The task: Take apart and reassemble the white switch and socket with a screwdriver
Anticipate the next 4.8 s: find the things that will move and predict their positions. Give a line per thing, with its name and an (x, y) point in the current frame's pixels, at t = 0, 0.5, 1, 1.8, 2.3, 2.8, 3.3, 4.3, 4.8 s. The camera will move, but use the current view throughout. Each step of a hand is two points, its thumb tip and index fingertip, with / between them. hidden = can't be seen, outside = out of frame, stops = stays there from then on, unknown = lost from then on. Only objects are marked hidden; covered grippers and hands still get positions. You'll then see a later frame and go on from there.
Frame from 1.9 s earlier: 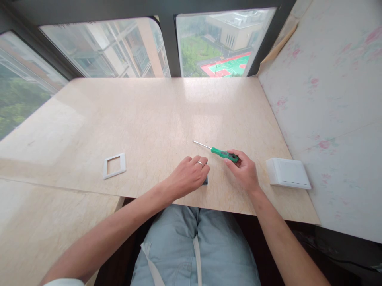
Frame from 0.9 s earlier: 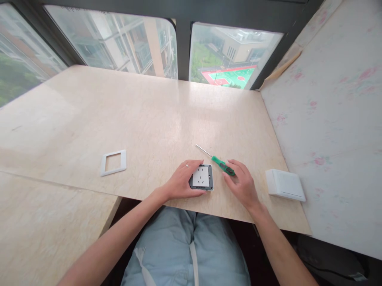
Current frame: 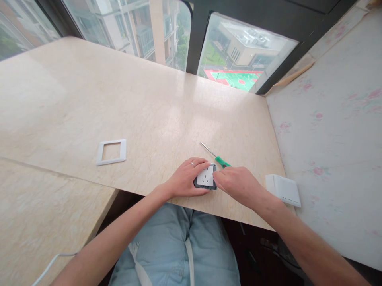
right hand: (220, 178)/(223, 184) (217, 175)/(223, 179) (217, 175)/(223, 181) (217, 174)/(223, 182) (216, 176)/(216, 180) (216, 176)/(215, 180) (218, 177)/(216, 180) (220, 175)/(224, 183) (224, 175)/(224, 185)

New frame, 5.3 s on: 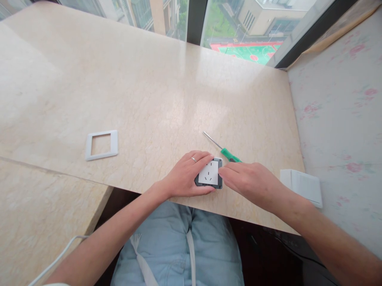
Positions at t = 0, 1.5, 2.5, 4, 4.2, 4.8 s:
green-handled screwdriver: (225, 152) (225, 152) (225, 152) (234, 156) (284, 168) (270, 162)
left hand: (215, 190)/(219, 159) (216, 190)/(218, 157) (216, 190)/(219, 156) (212, 192)/(216, 151) (212, 191)/(215, 153) (212, 192)/(216, 154)
right hand: (229, 173)/(232, 184) (227, 172)/(221, 173) (226, 171)/(219, 174) (252, 172)/(251, 163) (315, 169)/(305, 157) (311, 160)/(297, 141)

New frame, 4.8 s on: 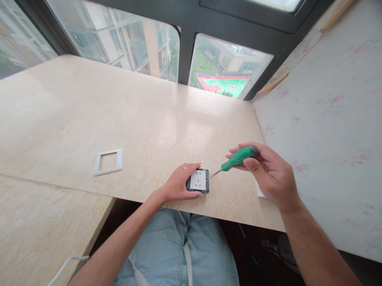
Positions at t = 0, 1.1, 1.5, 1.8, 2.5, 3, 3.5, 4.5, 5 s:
green-handled screwdriver: (232, 163) (228, 165) (225, 165) (225, 165) (225, 164) (221, 162) (217, 160) (222, 175) (221, 174)
right hand: (244, 157)/(239, 148) (241, 164)/(234, 153) (238, 162)/(232, 152) (239, 160)/(233, 151) (240, 160)/(234, 150) (232, 157)/(231, 144) (217, 154)/(223, 149) (215, 165)/(233, 169) (229, 180)/(218, 168)

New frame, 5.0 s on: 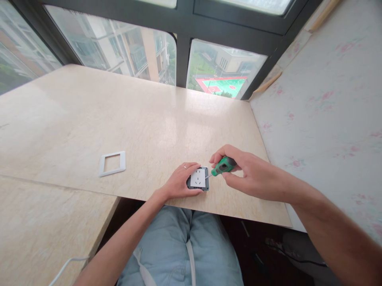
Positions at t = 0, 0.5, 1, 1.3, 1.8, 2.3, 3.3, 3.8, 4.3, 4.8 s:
green-handled screwdriver: (217, 169) (220, 168) (224, 169) (224, 165) (226, 168) (243, 170) (216, 183) stops
left hand: (202, 192)/(203, 166) (201, 192)/(201, 164) (201, 192)/(201, 166) (202, 191)/(201, 167) (203, 192)/(202, 167) (200, 192)/(201, 169) (203, 198)/(203, 170) (201, 197)/(203, 168) (196, 195)/(202, 165) (195, 196)/(191, 161)
right hand: (225, 174)/(214, 164) (214, 161)/(222, 159) (228, 170)/(223, 167) (223, 156)/(229, 156) (226, 158)/(233, 162) (246, 152)/(253, 154) (207, 194)/(202, 176) (207, 194)/(201, 175) (206, 193)/(201, 171) (204, 194)/(201, 171)

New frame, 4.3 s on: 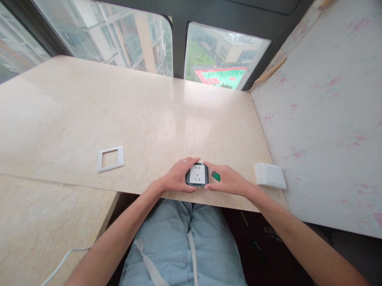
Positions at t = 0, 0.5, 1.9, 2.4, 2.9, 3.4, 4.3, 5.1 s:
green-handled screwdriver: (216, 176) (216, 176) (234, 166) (224, 162) (220, 156) (220, 166) (213, 171) (217, 172)
left hand: (195, 189)/(201, 158) (195, 190)/(190, 155) (206, 189)/(205, 163) stops
right hand: (206, 186)/(200, 165) (204, 187)/(200, 165) (252, 136)/(248, 149) (234, 136)/(233, 147) (223, 135)/(225, 140) (213, 155)/(225, 156) (209, 161)/(206, 154) (222, 170)/(207, 147)

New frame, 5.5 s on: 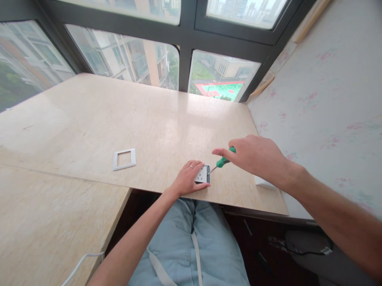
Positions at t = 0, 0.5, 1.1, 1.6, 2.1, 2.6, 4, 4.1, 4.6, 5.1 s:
green-handled screwdriver: (221, 162) (222, 164) (227, 160) (232, 169) (236, 186) (227, 183) (217, 164) (216, 165) (215, 157) (218, 158)
right hand: (214, 151)/(231, 157) (229, 164)/(220, 161) (234, 158)/(230, 150) (234, 164)/(231, 151) (214, 171)/(213, 171) (209, 167)/(210, 172) (219, 144)/(219, 148) (218, 147)/(218, 150) (213, 135)/(214, 136) (220, 135)/(221, 138)

